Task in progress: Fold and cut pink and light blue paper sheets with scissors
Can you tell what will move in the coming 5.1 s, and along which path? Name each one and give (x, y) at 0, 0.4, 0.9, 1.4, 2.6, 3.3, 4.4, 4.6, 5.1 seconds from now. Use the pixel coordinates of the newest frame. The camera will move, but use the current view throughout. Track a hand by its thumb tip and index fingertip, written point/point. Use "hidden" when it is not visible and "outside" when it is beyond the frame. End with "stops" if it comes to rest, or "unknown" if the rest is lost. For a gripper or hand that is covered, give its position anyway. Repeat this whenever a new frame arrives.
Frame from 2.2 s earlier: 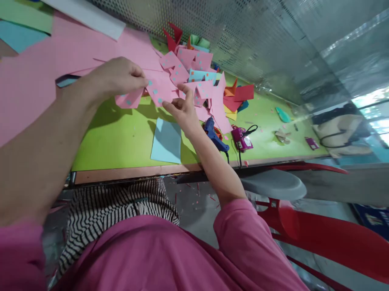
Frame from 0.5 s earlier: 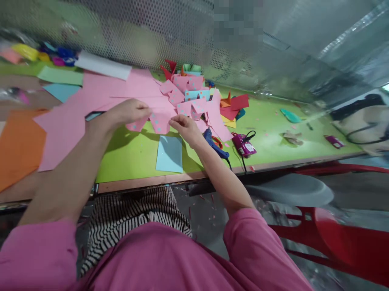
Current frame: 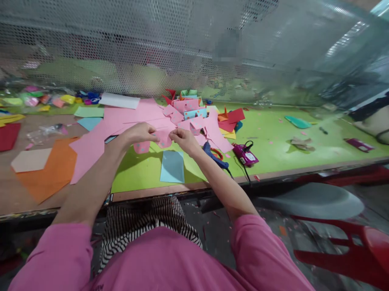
pink paper cutout with blue dots: (156, 137) (166, 123) (192, 119) (182, 119) (190, 124) stops
large plain pink paper sheet: (134, 116) (134, 116) (134, 116) (134, 116) (133, 112) (117, 73) (135, 168) (140, 161) (138, 166)
light blue rectangular paper: (173, 167) (173, 167) (173, 167) (173, 167) (173, 167) (173, 167) (168, 140) stops
left hand: (161, 141)/(149, 137) (144, 116)/(141, 116) (140, 140)/(139, 142) (129, 136)/(131, 140) (138, 176)/(141, 170) (157, 184)/(157, 170) (103, 183)/(113, 178) (121, 189)/(131, 187) (140, 199)/(150, 191)
right hand: (170, 134)/(170, 138) (185, 119)/(187, 124) (198, 107)/(200, 107) (184, 119)/(184, 121) (138, 114)/(140, 114) (141, 82)/(150, 90) (169, 149)/(164, 151) (185, 154)/(172, 146) (179, 180)/(174, 177)

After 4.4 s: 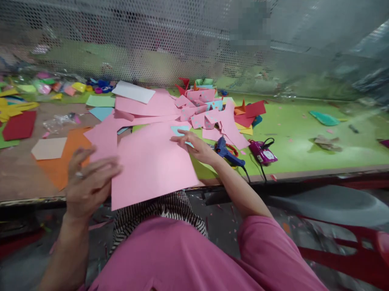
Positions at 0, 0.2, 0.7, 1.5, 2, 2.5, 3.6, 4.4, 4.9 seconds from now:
large plain pink paper sheet: (152, 163) (157, 156) (156, 160) (158, 151) stops
left hand: (120, 177)/(130, 172) (137, 183)/(146, 181) (155, 194)/(165, 186) (143, 162)/(132, 167) (142, 162)/(132, 165) (142, 167)/(132, 171) (137, 167)/(132, 171) (142, 167)/(154, 158) (168, 170)/(166, 159)
right hand: (184, 144)/(179, 147) (201, 150)/(188, 142) (193, 176)/(188, 173) (194, 170)/(198, 173) (195, 171)/(200, 176) (197, 172)/(202, 178) (197, 172)/(202, 178) (197, 172)/(202, 178) (198, 173)/(201, 175)

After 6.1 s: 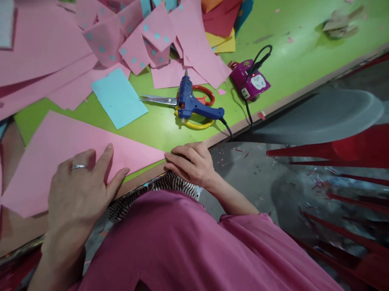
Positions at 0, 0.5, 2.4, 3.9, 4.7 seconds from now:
large plain pink paper sheet: (70, 154) (71, 154) outside outside outside
left hand: (125, 168)/(111, 145) (133, 173)/(112, 144) outside (36, 249)/outside (37, 251)/outside
right hand: (165, 166)/(165, 155) (160, 160)/(163, 156) (18, 175)/outside (55, 180)/(53, 184) (49, 180)/(44, 185)

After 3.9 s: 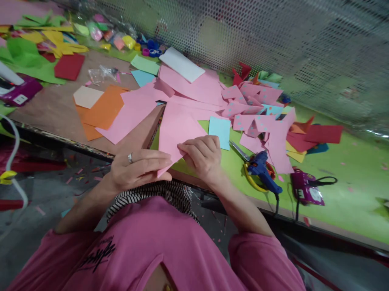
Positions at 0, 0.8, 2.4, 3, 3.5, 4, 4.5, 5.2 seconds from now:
large plain pink paper sheet: (177, 133) (180, 132) (191, 191) (195, 172) (193, 202) (201, 212) (199, 200) (206, 196)
right hand: (182, 147)/(180, 147) (185, 146)/(182, 146) (245, 130)/(236, 139) (235, 134)/(232, 147) (238, 145)/(234, 154) (245, 152)/(233, 155) (293, 127)/(277, 129) (330, 121)/(296, 125)

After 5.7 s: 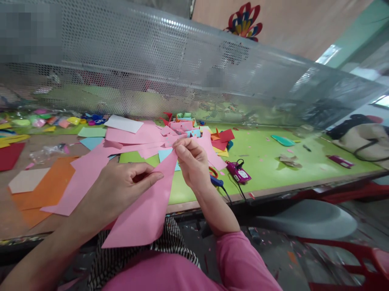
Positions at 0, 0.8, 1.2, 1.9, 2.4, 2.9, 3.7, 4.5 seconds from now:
large plain pink paper sheet: (145, 206) (161, 186) (161, 184) (162, 189) (159, 196) (154, 200) (158, 204) (153, 202)
left hand: (161, 173)/(157, 180) (152, 179)/(145, 185) (152, 178)/(144, 184) (152, 189)/(137, 198) (154, 185)/(149, 190) (158, 179)/(154, 182) (161, 181)/(152, 190) (152, 176)/(148, 182)
right hand: (175, 145)/(175, 148) (195, 135)/(192, 136) (185, 142)/(183, 146) (184, 142)/(179, 150) (175, 145)/(173, 153) (176, 151)/(175, 155) (176, 151)/(172, 152) (163, 167)/(165, 169)

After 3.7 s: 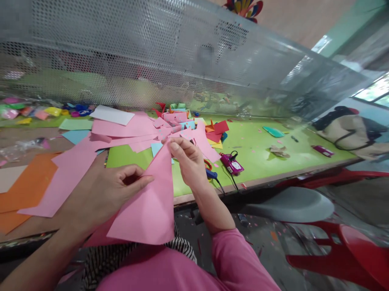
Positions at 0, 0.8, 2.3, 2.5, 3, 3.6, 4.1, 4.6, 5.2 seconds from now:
large plain pink paper sheet: (149, 202) (144, 199) (146, 206) (147, 208) (141, 192) (149, 177) (149, 171) (156, 185) (160, 175)
left hand: (153, 177)/(144, 186) (143, 172)/(139, 177) (151, 173)/(146, 185) (150, 172)/(146, 182) (136, 159)/(132, 167) (137, 172)/(138, 176) (134, 167)/(133, 171) (143, 175)/(140, 184) (137, 181)/(133, 187)
right hand: (168, 145)/(164, 145) (155, 162)/(157, 164) (171, 135)/(165, 146) (156, 148)/(158, 149) (148, 164)/(151, 170) (160, 149)/(164, 155) (157, 155)/(165, 166) (155, 151)/(158, 156) (170, 137)/(172, 141)

